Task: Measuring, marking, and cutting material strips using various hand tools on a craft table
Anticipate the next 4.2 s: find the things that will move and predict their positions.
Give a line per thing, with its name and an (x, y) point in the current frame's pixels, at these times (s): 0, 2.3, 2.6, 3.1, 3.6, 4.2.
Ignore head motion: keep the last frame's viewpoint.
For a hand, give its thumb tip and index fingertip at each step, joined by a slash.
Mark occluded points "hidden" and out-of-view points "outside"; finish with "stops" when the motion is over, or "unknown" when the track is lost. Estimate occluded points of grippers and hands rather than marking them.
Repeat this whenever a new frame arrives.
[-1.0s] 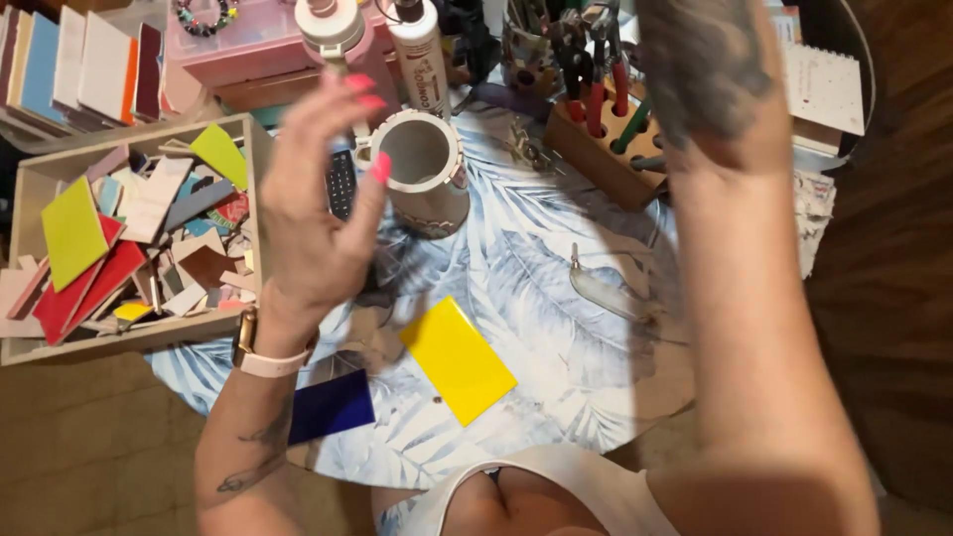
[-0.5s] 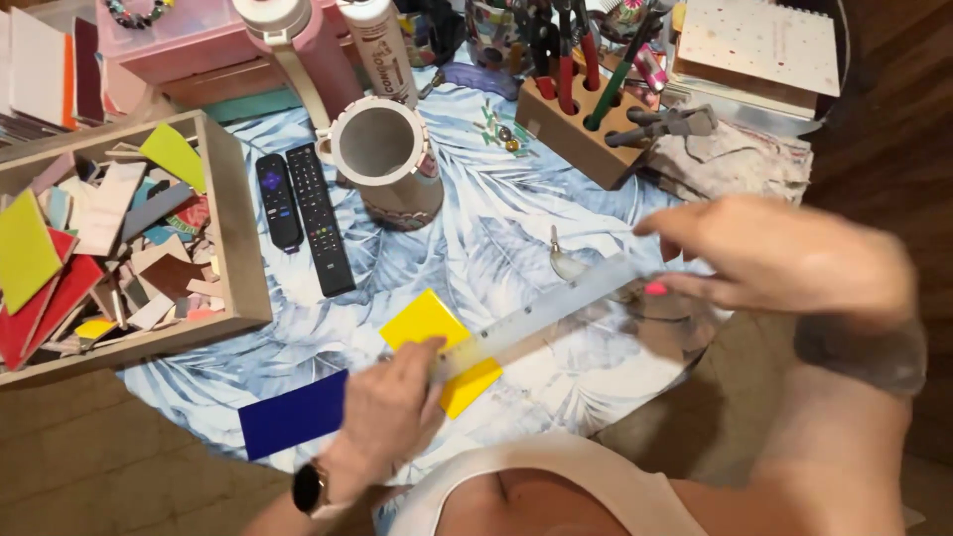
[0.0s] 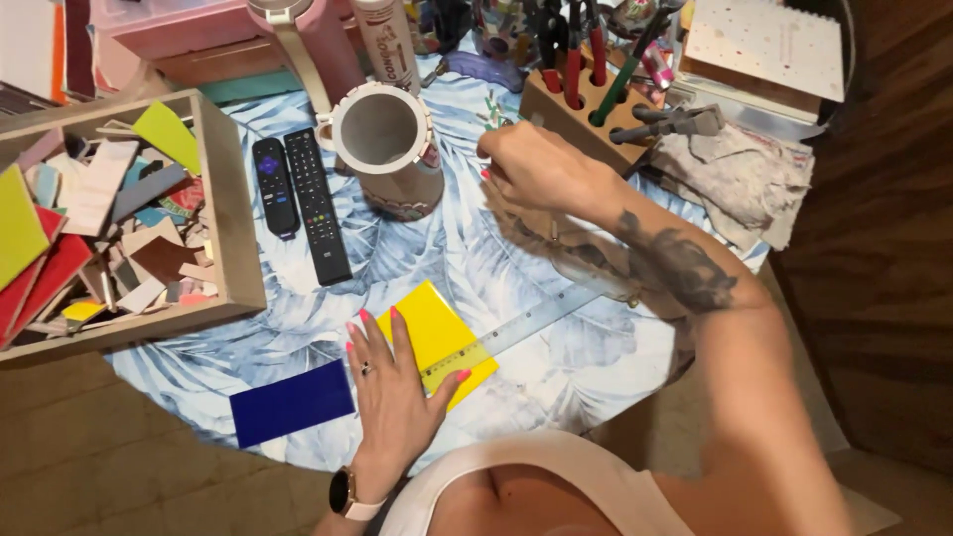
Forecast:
thin black marker pen: hidden hidden (480, 319) (463, 347) (499, 325) (482, 360)
left hand: (468, 373)/(400, 309) (475, 393)/(431, 317) (450, 368)/(423, 333) (424, 385)/(413, 376) (447, 390)/(453, 388) (431, 392)/(433, 380)
right hand: (503, 165)/(501, 172) (392, 98)/(353, 73) (447, 349)/(443, 337) (487, 333)/(488, 319) (521, 299)/(498, 300) (455, 371)/(453, 359)

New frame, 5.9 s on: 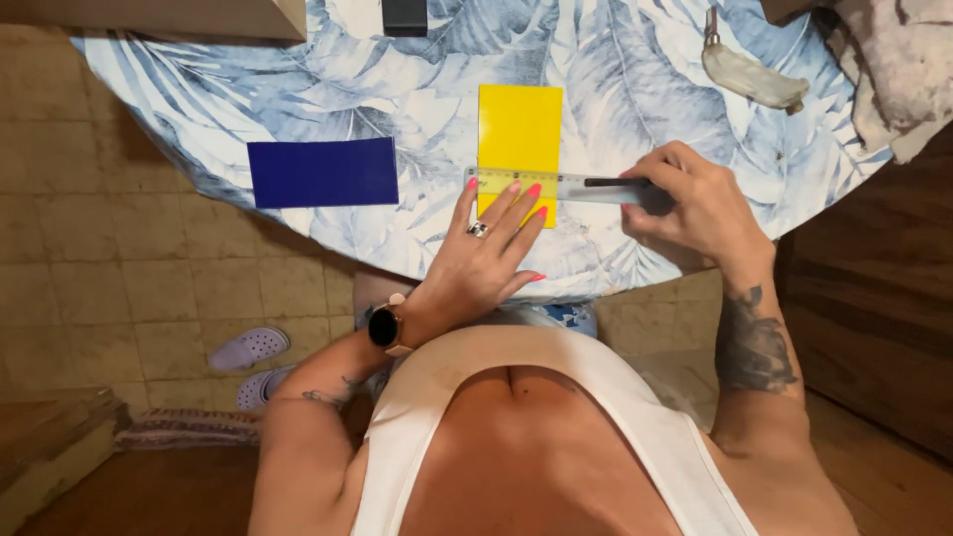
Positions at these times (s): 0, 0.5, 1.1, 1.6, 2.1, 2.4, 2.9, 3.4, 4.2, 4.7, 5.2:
clear plastic ruler: (584, 189) (589, 182) (731, 91) (668, 124) (607, 171) stops
thin black marker pen: (640, 183) (646, 184) (697, 233) (793, 285) (632, 203) (628, 195) (624, 198) (623, 198) (624, 199) (634, 169) (589, 126)
left hand: (548, 269)/(545, 210) (554, 272)/(554, 209) (601, 251)/(601, 166) (513, 186)/(520, 150) (509, 185)/(533, 138) (554, 252)/(556, 195) (562, 260)/(554, 194) stops
right hand: (625, 209)/(627, 172) (634, 198)/(635, 168) (625, 201)/(665, 175) (821, 260)/(719, 202) (579, 179)/(578, 181) (577, 176)/(580, 173) (577, 180)/(579, 172) (579, 179)/(579, 171) (578, 179)/(579, 169) (574, 140)/(566, 128) (522, 143)/(524, 143)

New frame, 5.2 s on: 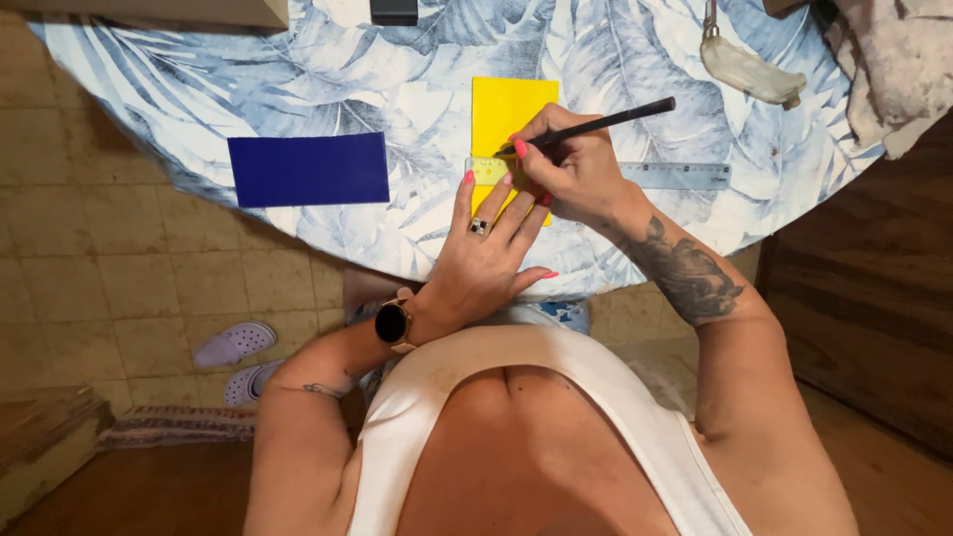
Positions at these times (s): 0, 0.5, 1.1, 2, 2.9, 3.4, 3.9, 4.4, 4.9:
yellow rectangular tile: (512, 149) (512, 149) (512, 149) (512, 149) (536, 172) (536, 201) (529, 166) stops
clear plastic ruler: (597, 174) (596, 174) (596, 172) (597, 176) (641, 81) (617, 115) (597, 92) (555, 159) (551, 153)
thin black marker pen: (585, 128) (580, 134) (580, 132) (674, 194) (722, 168) (700, 183) (689, 168) (632, 192) (641, 180)
left hand: (559, 270)/(549, 200) (557, 266)/(550, 200) (558, 265)/(549, 199) (565, 257)/(556, 197) (494, 245)/(554, 148) (515, 243)/(570, 170) (527, 219)/(540, 111) (566, 256)/(552, 172) (555, 245)/(545, 166)
right hand: (517, 145)/(518, 144) (510, 148)/(509, 145) (507, 145)/(507, 145) (625, 199)/(641, 167) (688, 159)/(715, 130) (667, 175)/(692, 141) (650, 158)/(677, 126) (590, 181)/(609, 171) (600, 166)/(619, 164)

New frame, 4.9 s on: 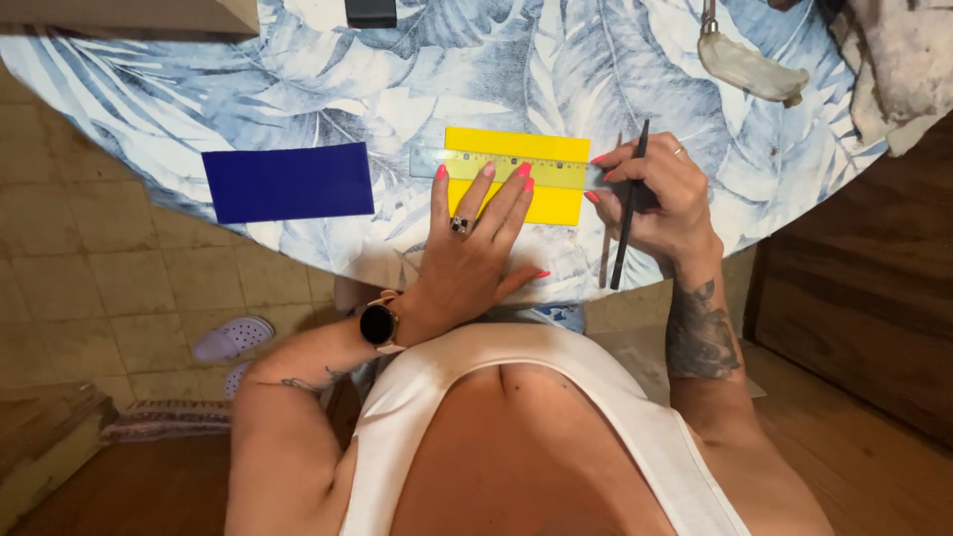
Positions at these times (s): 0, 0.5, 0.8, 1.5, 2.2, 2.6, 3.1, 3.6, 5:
thin black marker pen: (631, 203) (631, 200) (631, 200) (636, 198) (634, 199) (634, 202) (638, 176) (527, 143) (594, 159)
left hand: (545, 265)/(532, 187) (543, 263)/(533, 185) (543, 263)/(534, 187) (548, 259)/(537, 183) (546, 260)/(542, 186) (556, 276)/(546, 189) (555, 298)/(531, 194) stops
right hand: (588, 188)/(608, 185) (588, 184)/(610, 182) (588, 184)/(610, 180) (592, 181)/(611, 178) (591, 184)/(610, 181) (589, 187)/(610, 180) (578, 149)/(575, 136) (485, 150)/(472, 147) (544, 160)/(539, 162)

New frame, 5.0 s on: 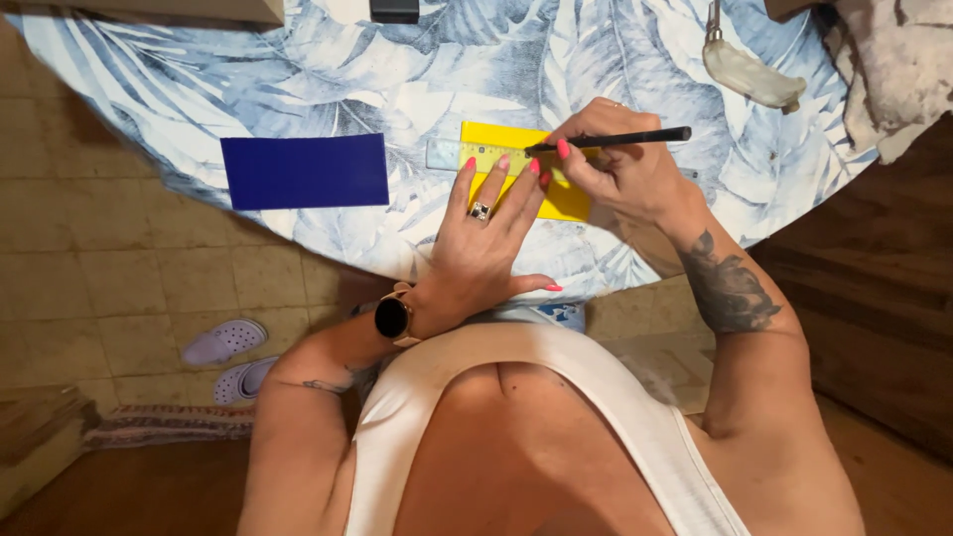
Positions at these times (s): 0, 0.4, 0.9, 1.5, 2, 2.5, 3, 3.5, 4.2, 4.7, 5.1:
thin black marker pen: (608, 140) (638, 145) (678, 148) (690, 151) (689, 149) (688, 148) (687, 148) (655, 144) (592, 138) (545, 130) (521, 126)
right hand: (559, 139)/(552, 143) (590, 145)/(584, 146) (628, 144)/(620, 143) (640, 146)/(628, 147) (642, 144)/(630, 147) (641, 143)/(627, 148) (637, 144)/(624, 149) (608, 142)/(601, 144) (550, 141)/(543, 143) (504, 139)/(500, 138) (482, 133)/(476, 136)

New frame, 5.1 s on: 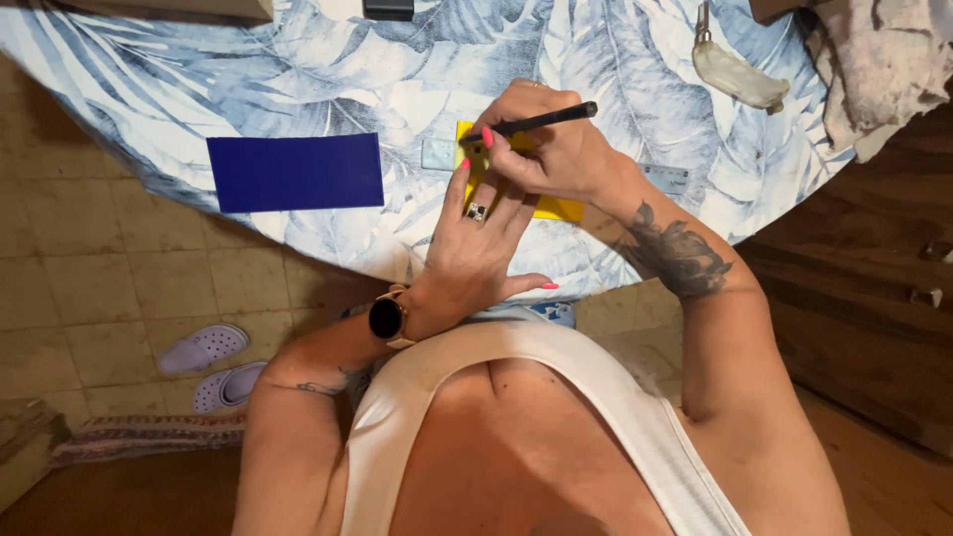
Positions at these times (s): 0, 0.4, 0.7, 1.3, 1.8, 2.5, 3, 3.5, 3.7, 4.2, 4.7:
clear plastic ruler: (555, 168) (564, 183) (611, 244) (768, 224) (804, 322) (876, 515) stops
thin black marker pen: (529, 124) (618, 155) (651, 190) (735, 172) (640, 186) (699, 139) (713, 151) (688, 166) (667, 157) (658, 151) (643, 160)
small black pen cap: hidden hidden hidden hidden (589, 245) (565, 273) (544, 205) (546, 209) (555, 212) (564, 189) (562, 213)
left hand: (553, 284)/(537, 175) (551, 286)/(540, 180) (561, 288)/(556, 207) (568, 317)/(565, 288) (595, 262)/(572, 264) (565, 264)/(562, 306) (563, 216)/(570, 199) (562, 219)/(570, 204) (566, 216)/(575, 207) (560, 206)/(558, 190) (569, 228)/(564, 211)
right hand: (489, 131)/(482, 134) (577, 161)/(572, 137) (616, 216)/(631, 179) (704, 171)/(733, 150) (602, 168)/(641, 161) (659, 122)/(681, 132) (683, 147)/(660, 125) (661, 170)/(625, 164) (635, 166)/(602, 164) (628, 151)/(599, 159) (611, 152)/(585, 162)

